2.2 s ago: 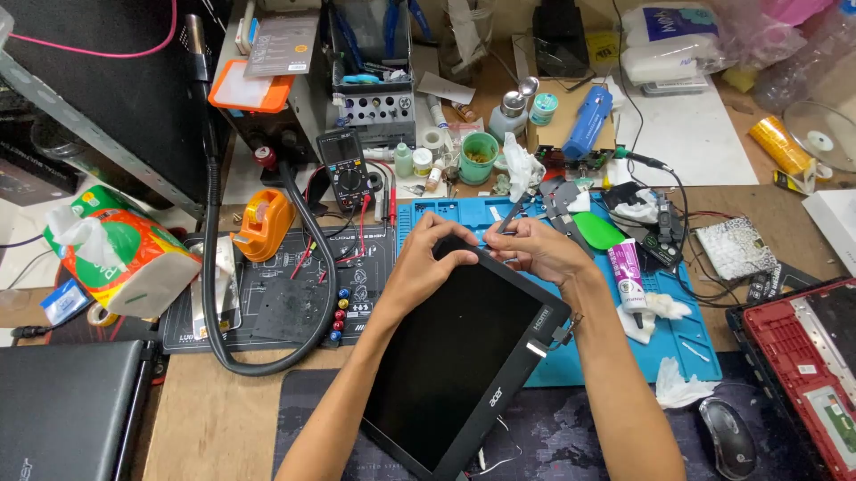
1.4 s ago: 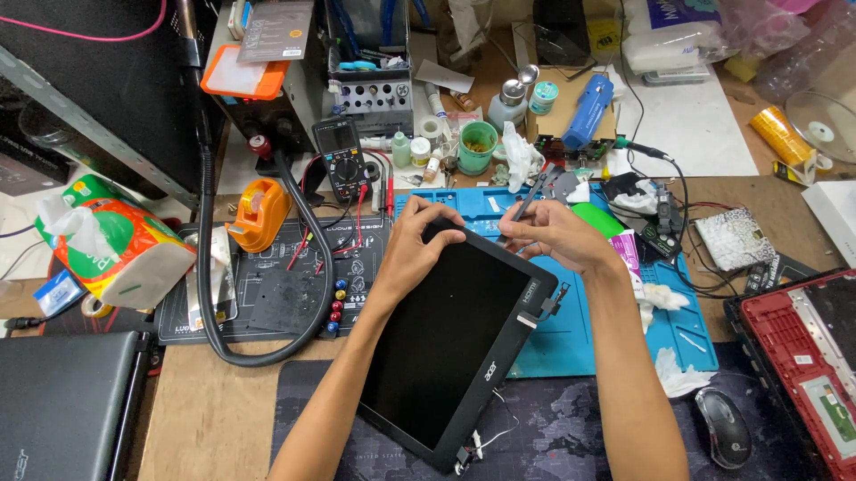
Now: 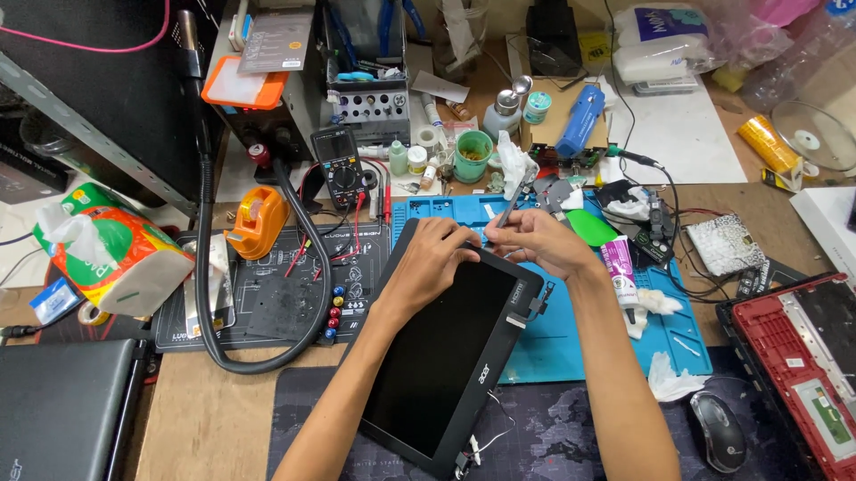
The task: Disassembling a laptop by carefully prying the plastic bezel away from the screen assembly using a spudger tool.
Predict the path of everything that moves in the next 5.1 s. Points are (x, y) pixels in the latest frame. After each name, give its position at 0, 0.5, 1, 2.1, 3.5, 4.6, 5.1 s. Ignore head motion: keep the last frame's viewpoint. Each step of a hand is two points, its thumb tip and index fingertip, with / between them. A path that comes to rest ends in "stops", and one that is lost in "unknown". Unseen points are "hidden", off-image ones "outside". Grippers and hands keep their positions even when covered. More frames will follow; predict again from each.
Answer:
black Acer laptop screen assembly: (440, 351) (439, 353) (440, 347) (431, 343) (430, 327) (461, 273) (461, 273)
black spudger pry tool: (510, 210) (507, 213) (514, 201) (507, 213) (534, 216) (649, 270) (713, 274)
left hand: (477, 252)/(476, 244) (475, 252)/(475, 245) (477, 252)/(477, 245) (473, 251)/(471, 241) (421, 251)/(413, 229) (501, 253)/(534, 236) (509, 258)/(531, 241)
right hand: (486, 236)/(485, 234) (486, 235)/(483, 236) (484, 233)/(484, 231) (483, 232)/(482, 235) (512, 236)/(511, 235) (597, 276)/(595, 272) (621, 252)/(634, 241)

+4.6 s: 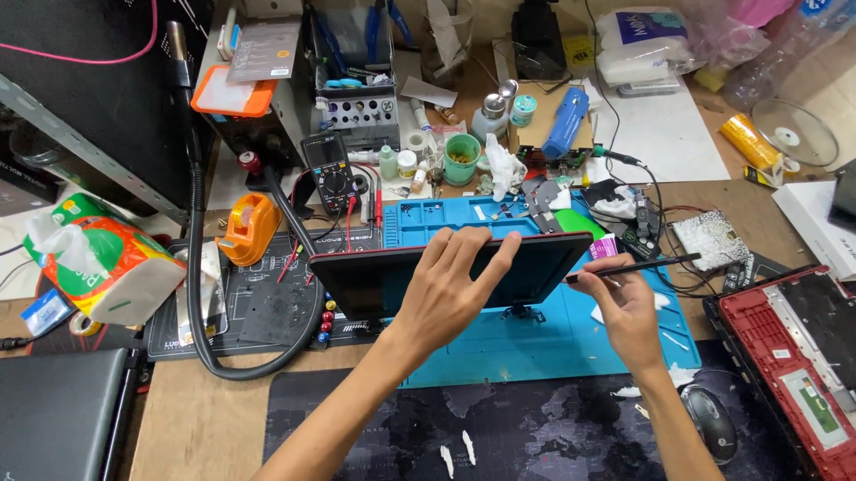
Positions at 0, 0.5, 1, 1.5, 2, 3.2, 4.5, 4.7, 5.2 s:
black spudger pry tool: (634, 267) (690, 269) (621, 257) (595, 215) (547, 176) (475, 193) (418, 193) (420, 195) (402, 190)
left hand: (487, 254)/(519, 237) (495, 259)/(516, 242) (490, 260)/(516, 243) (495, 272)/(523, 257) (500, 275)/(520, 261) (458, 274)/(471, 263) (411, 284)/(425, 272) (404, 285)/(408, 273) (380, 279)/(360, 269)
right hand: (584, 275)/(581, 271) (602, 250)/(615, 239) (559, 253)/(555, 240) (544, 253)/(541, 234) (518, 241)/(514, 227) (452, 243)/(445, 232) (398, 254)/(394, 246) (398, 253)/(395, 243) (384, 249)/(380, 238)

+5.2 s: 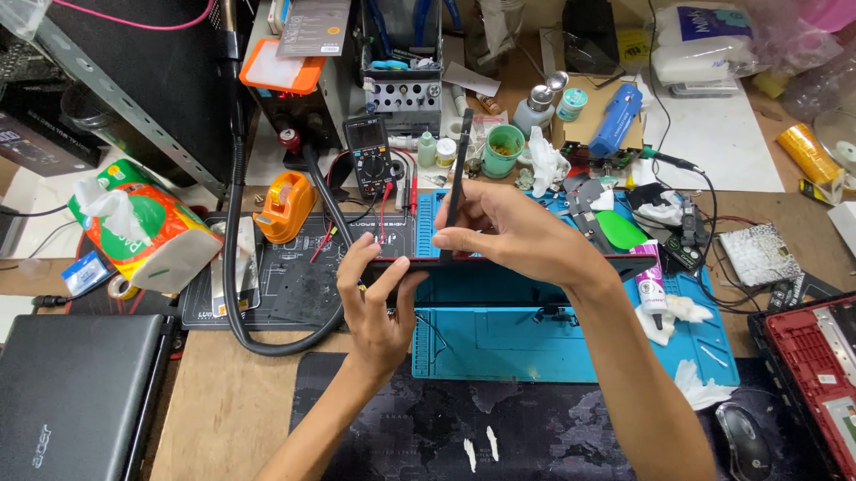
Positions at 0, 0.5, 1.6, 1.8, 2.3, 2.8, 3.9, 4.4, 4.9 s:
black Acer laptop screen assembly: (504, 279) (510, 279) (498, 274) (502, 273) (502, 264) (498, 264) (503, 259) (506, 257) (483, 259)
black spudger pry tool: (456, 180) (395, 190) (485, 163) (484, 166) (483, 158) (473, 163) (713, 143) (557, 217) (555, 208)
left hand: (419, 269)/(403, 257) (425, 267)/(380, 253) (424, 259)/(393, 241) (448, 264)/(441, 238) (448, 244)/(448, 226) (445, 245)/(445, 231) (460, 232)/(452, 212) (453, 225)/(452, 205) (414, 251)/(378, 217)
right hand: (432, 240)/(427, 227) (374, 235)/(374, 226) (456, 223)/(451, 212) (454, 224)/(446, 213) (452, 215)/(445, 214) (444, 220)/(443, 221) (655, 181)/(613, 191) (528, 230)/(578, 243) (536, 230)/(577, 242)

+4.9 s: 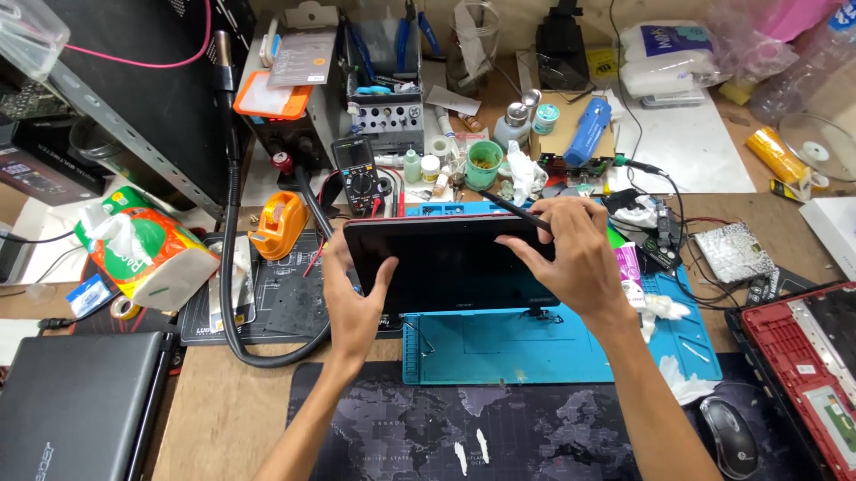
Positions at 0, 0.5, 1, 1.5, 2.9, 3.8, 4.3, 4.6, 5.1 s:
black Acer laptop screen assembly: (457, 265) (459, 261) (436, 344) (450, 377) (452, 374) (457, 378) stops
black spudger pry tool: (522, 214) (556, 208) (534, 332) (544, 257) (495, 229) (492, 235) (494, 237) stops
left hand: (393, 260)/(359, 230) (387, 239)/(371, 241) (435, 266)/(419, 246) (462, 302)/(451, 277) (475, 288)/(463, 282) (484, 296)/(472, 286) (491, 303)/(476, 292) (489, 303)/(474, 291) (491, 300)/(476, 274)
right hand: (507, 235)/(543, 244) (519, 257)/(568, 261) (497, 373)/(520, 377) (566, 282)/(549, 310) (481, 256)/(482, 255) (476, 263)/(478, 259) (478, 266)/(481, 263) stops

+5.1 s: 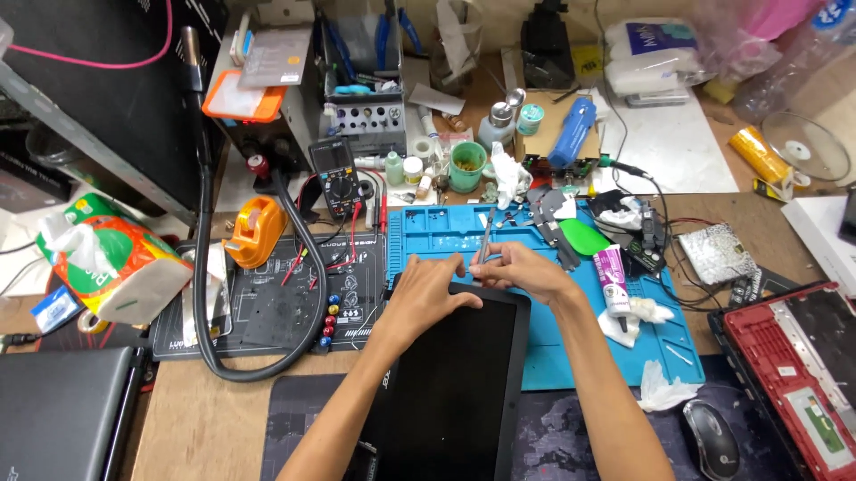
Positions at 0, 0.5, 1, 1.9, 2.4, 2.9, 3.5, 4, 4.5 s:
black Acer laptop screen assembly: (445, 389) (446, 389) (445, 389) (442, 390) (440, 389) (441, 394) (435, 392) (426, 391) (428, 394)
black spudger pry tool: (484, 244) (482, 246) (482, 249) (472, 247) (469, 248) (475, 255) (472, 258) stops
left hand: (478, 306)/(462, 279) (427, 283)/(389, 245) (432, 296)/(425, 284) (427, 294)/(421, 280) (424, 290)/(415, 278) (431, 298)/(424, 284) (422, 297)/(418, 283) (412, 291)/(410, 281) (416, 292)/(414, 279)
right hand: (469, 270)/(472, 269) (468, 273)/(470, 270) (466, 276)/(468, 272) (458, 271)/(464, 274) (455, 272)/(462, 274) (460, 281)/(461, 277) (459, 283)/(457, 279) (450, 272)/(453, 274) (442, 275)/(446, 276)

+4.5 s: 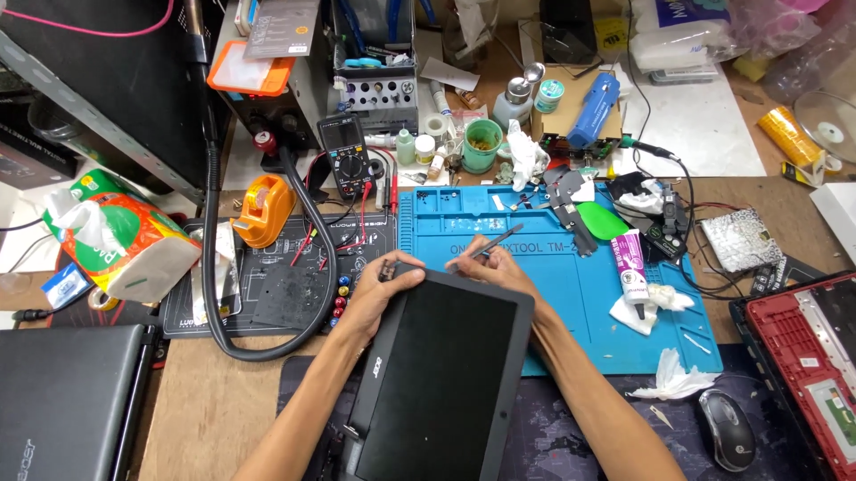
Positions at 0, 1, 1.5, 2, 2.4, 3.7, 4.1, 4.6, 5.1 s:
black Acer laptop screen assembly: (439, 378) (443, 260) (481, 281) (456, 288) (476, 304) (464, 357) (467, 365) (465, 379) (470, 390)
black spudger pry tool: (488, 246) (619, 187) (782, 272) (719, 269) (733, 294) (573, 201) (552, 213) (538, 239) (557, 262)
left hand: (428, 275)/(425, 263) (373, 178)/(359, 162) (421, 249)/(407, 233) (433, 273)/(417, 239) (456, 259)/(439, 261) (463, 263)/(460, 254) (483, 272)/(475, 264) (502, 297)/(487, 278) (516, 312)/(501, 290)
right hand: (454, 258)/(458, 259) (574, 196)/(576, 194) (699, 237)/(750, 246) (574, 248)/(594, 237) (583, 267)/(603, 259) (518, 251)/(524, 240) (524, 257)/(522, 250) (517, 276)/(517, 270) (525, 281)/(525, 278)

